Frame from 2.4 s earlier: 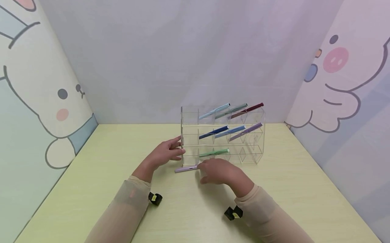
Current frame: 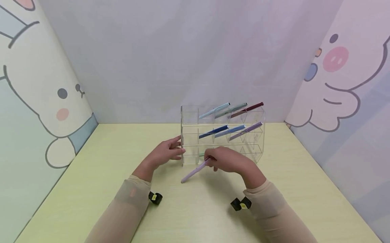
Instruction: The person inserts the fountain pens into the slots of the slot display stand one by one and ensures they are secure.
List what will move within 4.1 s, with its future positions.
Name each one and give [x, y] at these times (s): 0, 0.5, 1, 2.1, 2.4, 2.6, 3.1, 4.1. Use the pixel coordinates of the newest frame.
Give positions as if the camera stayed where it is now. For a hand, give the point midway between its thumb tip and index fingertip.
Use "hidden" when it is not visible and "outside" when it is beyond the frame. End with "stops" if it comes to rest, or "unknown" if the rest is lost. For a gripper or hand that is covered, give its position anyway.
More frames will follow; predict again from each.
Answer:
light lavender fountain pen: [197, 170] [198, 169] [209, 161] [247, 139] [248, 140] [244, 142] [242, 146] [237, 149]
right hand: [206, 167] [202, 164] [216, 153] [264, 132] [262, 134] [255, 137] [250, 144] [241, 150]

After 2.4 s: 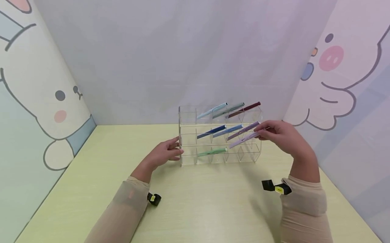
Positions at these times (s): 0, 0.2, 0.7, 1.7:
light lavender fountain pen: [246, 140] [241, 141] [240, 145] [235, 149]
right hand: [259, 133] [252, 136] [247, 143] [239, 150]

